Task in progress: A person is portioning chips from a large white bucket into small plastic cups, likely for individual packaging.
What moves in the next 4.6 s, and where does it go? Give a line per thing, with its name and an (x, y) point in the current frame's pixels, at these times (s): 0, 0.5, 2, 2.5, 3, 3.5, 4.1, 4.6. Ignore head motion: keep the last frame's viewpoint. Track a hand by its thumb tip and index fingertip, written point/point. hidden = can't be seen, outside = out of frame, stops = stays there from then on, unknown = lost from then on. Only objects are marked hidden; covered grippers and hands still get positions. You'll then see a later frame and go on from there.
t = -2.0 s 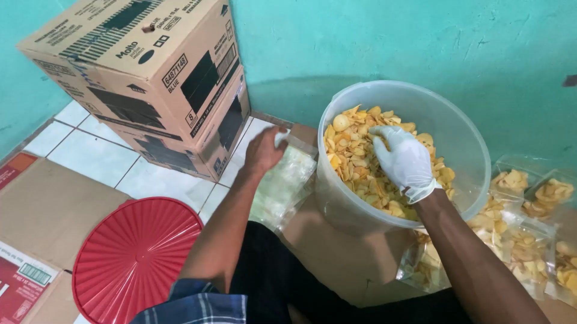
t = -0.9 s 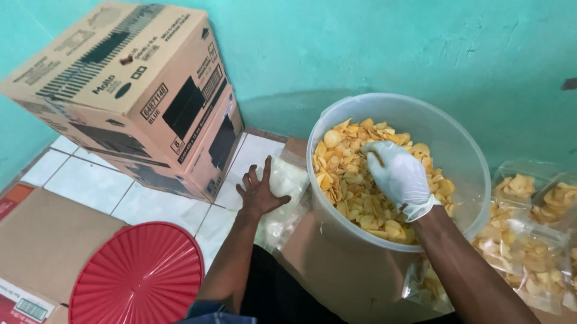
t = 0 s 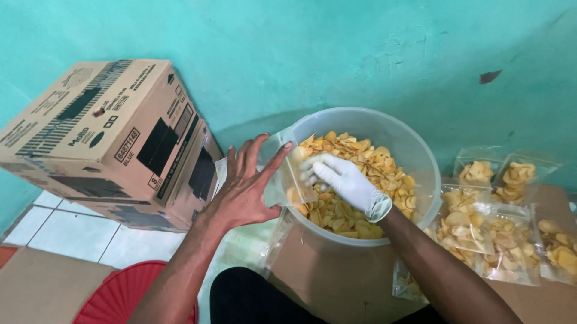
small clear plastic bag: (287, 176) (301, 175) (311, 187) (317, 184) (313, 181) (310, 179) (297, 179) (294, 180)
left hand: (277, 209)/(289, 143) (304, 218)/(296, 140) (312, 160)/(306, 129) (337, 182)/(320, 133) (319, 209)/(316, 142) (313, 203)/(308, 139) (315, 205)/(297, 132) (307, 199)/(295, 134)
right hand: (318, 165)/(305, 163) (318, 170)/(312, 173) (317, 169)/(309, 160) (312, 187)/(310, 180) (310, 185)/(311, 180) (316, 173)/(317, 169) (301, 183)/(297, 164) (300, 180)/(293, 165)

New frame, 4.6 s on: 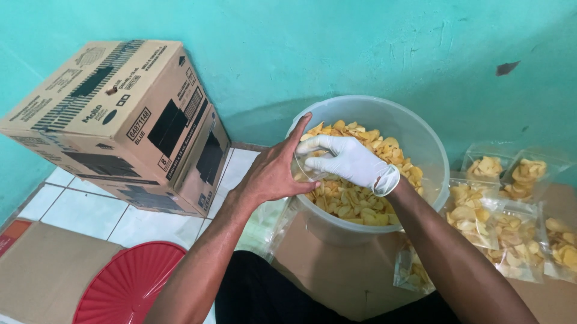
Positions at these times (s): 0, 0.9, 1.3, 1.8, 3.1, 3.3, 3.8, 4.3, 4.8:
small clear plastic bag: (305, 164) (281, 167) stops
left hand: (316, 184)/(306, 116) (298, 187)/(276, 117) (297, 186)/(274, 119) stops
right hand: (310, 164)/(303, 148) (402, 122)/(398, 116) (376, 117)/(373, 112) (317, 169)/(320, 164) (321, 178)/(321, 170) (325, 175)/(329, 167) (341, 170)/(337, 162) (361, 156)/(358, 148) (359, 159)/(359, 153)

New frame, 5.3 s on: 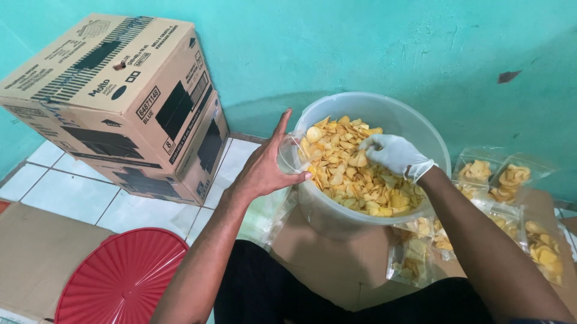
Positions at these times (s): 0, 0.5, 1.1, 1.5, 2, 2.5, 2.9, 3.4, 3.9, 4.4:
round pale yellow chip: (359, 158) (335, 126) (294, 150) hidden hidden hidden hidden hidden hidden hidden
right hand: (367, 153)/(363, 151) (342, 122)/(341, 111) (299, 144)/(303, 139) (297, 144)/(301, 138) (340, 146)/(342, 142) (315, 179)/(326, 172) (338, 170)/(343, 165) (358, 157)/(360, 153) (344, 177)/(347, 173) (340, 180)/(342, 165)

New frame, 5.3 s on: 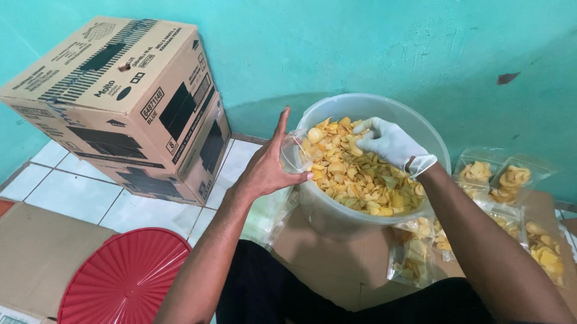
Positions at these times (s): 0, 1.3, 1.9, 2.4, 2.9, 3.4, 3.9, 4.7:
small yellow chip: hidden hidden hidden hidden (368, 137) (310, 134) (294, 143) hidden
right hand: (360, 144)/(357, 133) (336, 139)/(340, 135) (339, 178)/(346, 168) (340, 167)/(344, 160) (361, 141)/(365, 138) (319, 135)/(318, 132) (303, 149)/(305, 144) (351, 145)/(359, 145)

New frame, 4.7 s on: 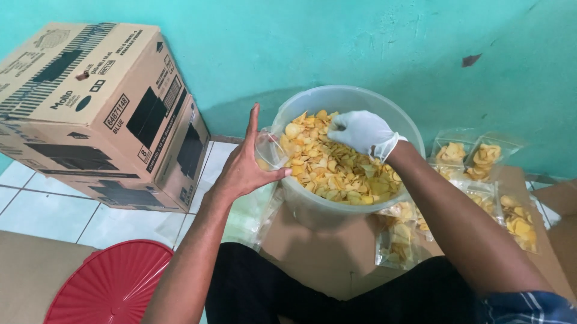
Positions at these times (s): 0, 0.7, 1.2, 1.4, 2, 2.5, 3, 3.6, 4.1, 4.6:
large yellow chip: hidden hidden (337, 177) (338, 171) (341, 155) (340, 138) (316, 115) (278, 137) (270, 150) (266, 158)
right hand: (327, 136)/(335, 136) (340, 183)/(342, 174) (341, 176)/(347, 171) (343, 169)/(350, 165) (349, 152)/(355, 149) (351, 137)/(356, 135) (327, 116)/(332, 111) (290, 131)/(295, 129) (274, 141)/(280, 140) (297, 117)/(302, 112)

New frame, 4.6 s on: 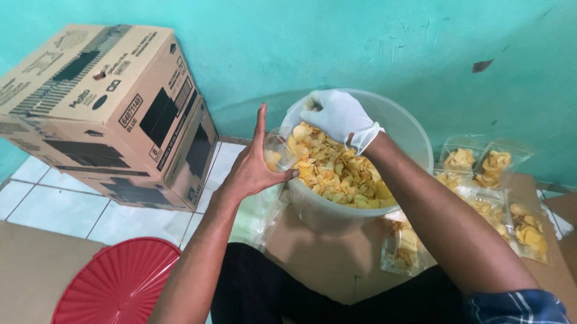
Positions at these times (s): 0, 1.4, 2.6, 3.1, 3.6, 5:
left hand: (299, 170)/(263, 102) (292, 174)/(256, 109) (295, 171)/(257, 108) (291, 169)/(253, 99) (291, 195)/(252, 117) (292, 178)/(276, 122)
right hand: (304, 118)/(309, 114) (305, 167)/(311, 161) (272, 149)/(272, 132) (265, 161)/(257, 152) (271, 146)/(259, 133) (317, 103)/(316, 103)

